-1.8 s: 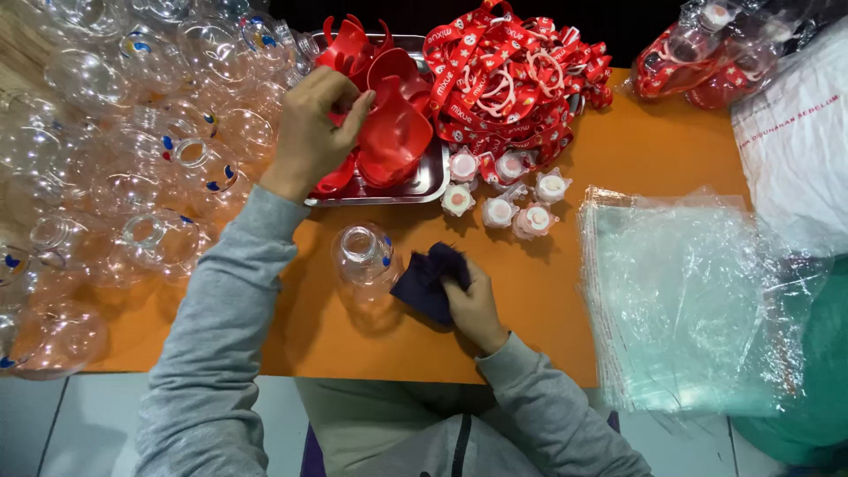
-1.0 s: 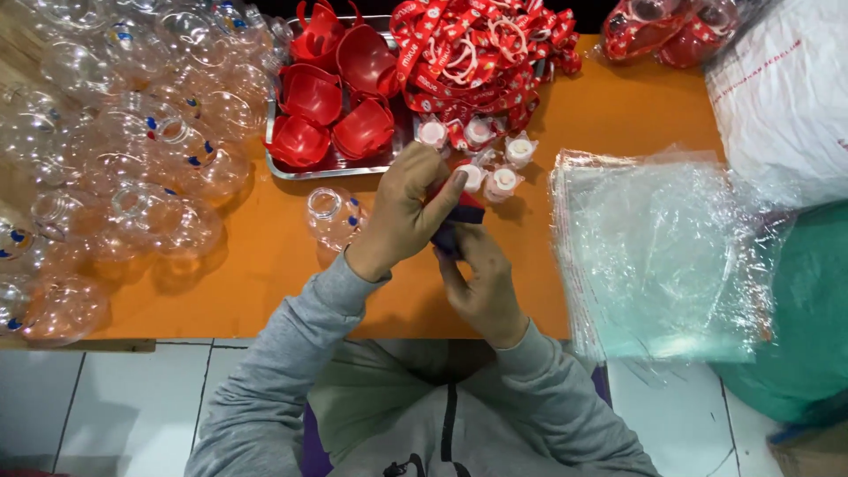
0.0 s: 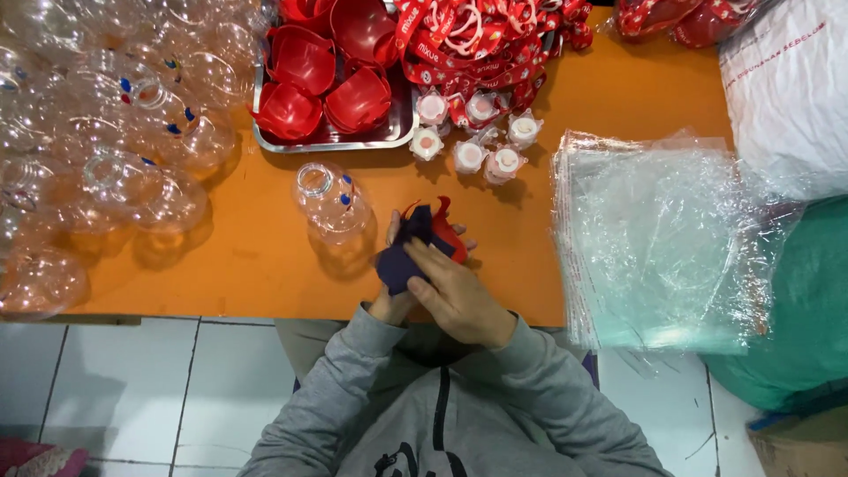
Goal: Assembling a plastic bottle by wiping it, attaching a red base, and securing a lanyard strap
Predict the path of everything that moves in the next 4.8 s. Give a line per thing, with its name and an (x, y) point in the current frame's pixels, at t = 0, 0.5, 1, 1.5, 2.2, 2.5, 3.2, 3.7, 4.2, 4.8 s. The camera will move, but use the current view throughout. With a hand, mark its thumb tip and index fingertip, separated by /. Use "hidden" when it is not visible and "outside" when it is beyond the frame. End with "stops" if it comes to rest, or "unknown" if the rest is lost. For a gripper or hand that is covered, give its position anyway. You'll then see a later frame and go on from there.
red plastic cape-shaped bottle base: (435, 238) (433, 240) (430, 240) (436, 241) (433, 245) (440, 241) (441, 233) (434, 230) (430, 236) (449, 249)
dark navy wiping cloth: (409, 252) (398, 242) (433, 241) (427, 233) (442, 241) (431, 269) (472, 251) (441, 229) (443, 232) (458, 257)
left hand: (386, 224)/(436, 210) (385, 215)/(431, 205) (411, 230)/(444, 217) (403, 217)/(441, 216) (394, 220)/(432, 221) (412, 235)/(449, 230) (428, 229)/(444, 223) (426, 241)/(428, 258) (431, 236)/(440, 262) (471, 286)/(476, 277)
right hand: (413, 285)/(404, 248) (391, 280)/(399, 229) (391, 299)/(420, 256) (413, 264)/(402, 237) (408, 298)/(433, 256) (428, 297)/(415, 262) (473, 260)/(478, 216) (441, 239)/(439, 194) (442, 243)/(436, 207) (454, 286)/(453, 242)

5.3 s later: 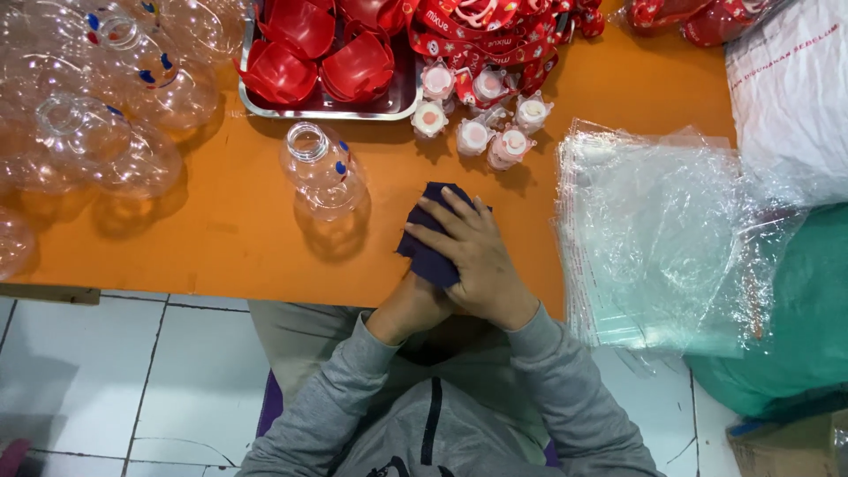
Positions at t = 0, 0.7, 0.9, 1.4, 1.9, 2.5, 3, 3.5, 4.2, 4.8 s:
red plastic cape-shaped bottle base: (446, 240) (449, 247) (445, 247) (425, 223) (429, 231) (428, 222) (428, 233) (447, 251) (447, 258) (462, 278)
dark navy wiping cloth: (435, 235) (467, 225) (466, 229) (429, 252) (462, 226) (428, 248) (444, 244) (475, 237) (474, 252) (478, 244)
left hand: (465, 279)/(459, 281) (469, 272)/(439, 295) (467, 263)/(452, 284) (410, 231)/(422, 231) (408, 235)/(431, 239) (375, 211)/(424, 206) (406, 229)/(438, 225) (435, 227)/(453, 238) (431, 238)/(448, 249) (446, 256)/(448, 289)
right hand: (420, 259)/(404, 224) (482, 237)/(465, 205) (478, 239)/(471, 204) (393, 316)/(419, 243) (438, 245)/(464, 198) (415, 317)/(404, 245) (452, 249)/(463, 204) (487, 233)/(473, 267) (483, 244)/(478, 282) (483, 232)/(489, 273)

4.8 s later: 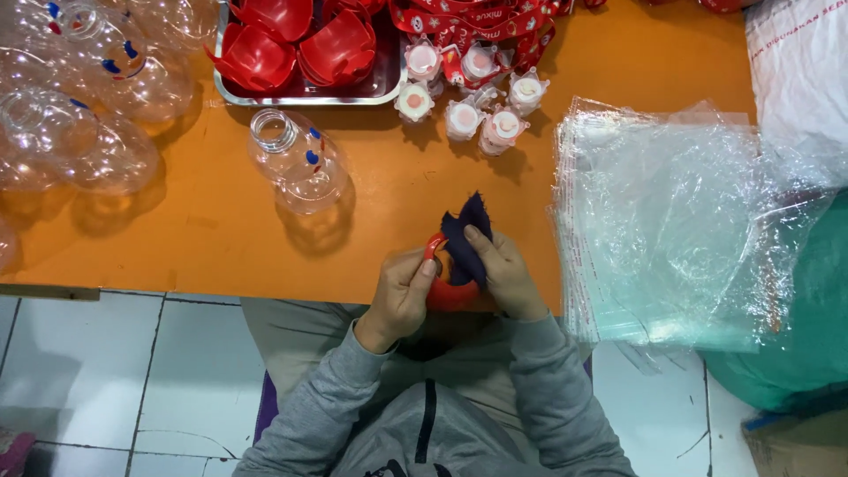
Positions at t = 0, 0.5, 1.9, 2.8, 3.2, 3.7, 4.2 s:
red plastic cape-shaped bottle base: (448, 277) (430, 262) (411, 229) (431, 240) (439, 241) stops
dark navy wiping cloth: (466, 240) (460, 241) (401, 244) (432, 251) (426, 250) (423, 232) (430, 250)
left hand: (429, 255)/(433, 289) (398, 233)/(420, 265) (395, 227)/(414, 227) (420, 278)/(440, 266) (442, 285)/(442, 279) (458, 298)/(441, 301) (443, 286)/(433, 300)
right hand: (472, 228)/(478, 271) (462, 232)/(453, 277) (398, 262)/(393, 216) (426, 244)/(440, 245) (425, 239)/(447, 248) (426, 219)/(449, 223) (430, 248)/(453, 194)

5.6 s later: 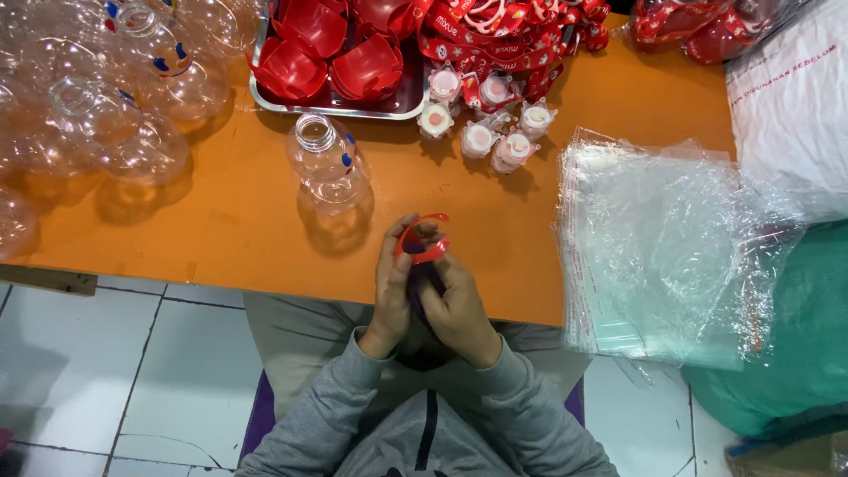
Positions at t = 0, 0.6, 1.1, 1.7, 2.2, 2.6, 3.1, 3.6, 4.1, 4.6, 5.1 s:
red plastic cape-shaped bottle base: (423, 252) (403, 248) (402, 239) (396, 242) (399, 246) (390, 246) (394, 239) (392, 243) (396, 236) (403, 234) (403, 237)
dark navy wiping cloth: (421, 276) (408, 254) (379, 245) (401, 245) (410, 242) (409, 238) (376, 243) (404, 228) (408, 223) (399, 250) (410, 263)
left hand: (405, 255)/(414, 216) (373, 229)/(422, 224) (396, 236)/(424, 226) (360, 223)/(419, 211) (370, 221)/(406, 210) (361, 230)/(420, 216) (350, 240)/(397, 214) (350, 223)/(404, 210) (361, 223)/(415, 212) (365, 239)/(409, 213) (373, 241)/(400, 213)
right hand: (423, 273)/(402, 258) (402, 253)/(413, 256) (372, 294)/(378, 241) (416, 261)/(404, 240) (423, 256)/(403, 228) (371, 299)/(391, 251) (368, 304)/(356, 255) (394, 243)/(390, 226) (396, 227)/(395, 215) (386, 267)/(377, 238) (396, 249)/(398, 235)

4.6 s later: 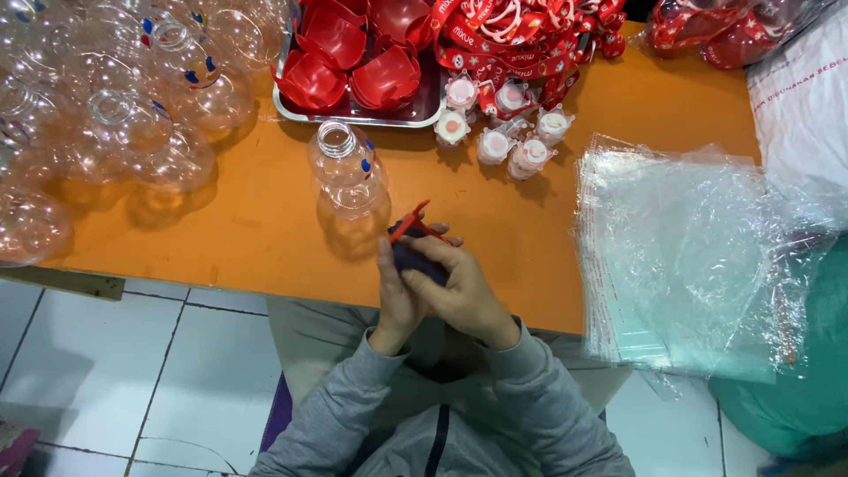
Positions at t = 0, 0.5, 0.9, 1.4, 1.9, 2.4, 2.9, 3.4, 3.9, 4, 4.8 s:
red plastic cape-shaped bottle base: (419, 241) (419, 244) (420, 247) (426, 247) (423, 244) (435, 253) (467, 246) (445, 238) (442, 241) (439, 240) (467, 251)
dark navy wiping cloth: (416, 256) (427, 269) (431, 242) (434, 229) (420, 263) (436, 272) (529, 247) (438, 254) (473, 230) (470, 233) (498, 234)
left hand: (382, 246)/(425, 221) (389, 248)/(416, 221) (386, 236)/(423, 214) (394, 231)/(439, 211) (383, 239)/(441, 222) (407, 243)/(443, 225) (440, 243)/(456, 242) (416, 241)/(422, 255) (425, 252)/(440, 255) (427, 252)/(444, 248) (458, 270)/(479, 268)
right hand: (403, 272)/(394, 245) (413, 254)/(415, 242) (425, 240)/(414, 229) (423, 236)/(420, 221) (414, 300)/(412, 272) (423, 291)/(434, 244) (511, 236)/(512, 235) (426, 285)/(435, 237) (467, 251)/(478, 214) (455, 259)/(474, 217) (508, 241)/(489, 216)

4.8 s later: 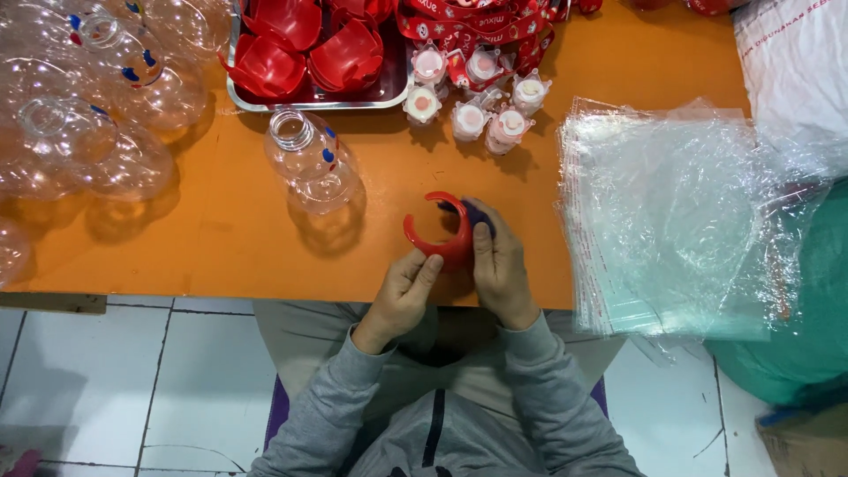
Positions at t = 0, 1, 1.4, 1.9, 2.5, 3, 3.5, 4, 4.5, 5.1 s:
red plastic cape-shaped bottle base: (444, 237) (455, 236) (450, 233) (453, 244) (450, 240) (441, 233) (437, 222) (431, 226) (432, 229) (430, 221)
dark navy wiping cloth: (473, 217) (446, 241) (441, 240) (480, 238) (469, 216) (464, 228) (416, 261) (451, 238) (473, 221) (412, 245)
left hand: (436, 258)/(457, 254) (455, 292)/(457, 291) (452, 282)/(458, 295) (463, 272)/(474, 272) (456, 265)/(460, 273) (443, 245)/(460, 235) (390, 230)/(414, 217) (398, 226)/(419, 205) (397, 227)/(420, 213) (388, 232)/(411, 224)
right hand: (483, 224)/(463, 199) (428, 292)/(418, 243) (431, 288)/(415, 247) (468, 264)/(478, 208) (471, 231)/(468, 185) (444, 246)/(462, 197) (405, 296)/(404, 244) (433, 257)/(455, 204) (464, 231)/(461, 193) (395, 271)/(392, 219)

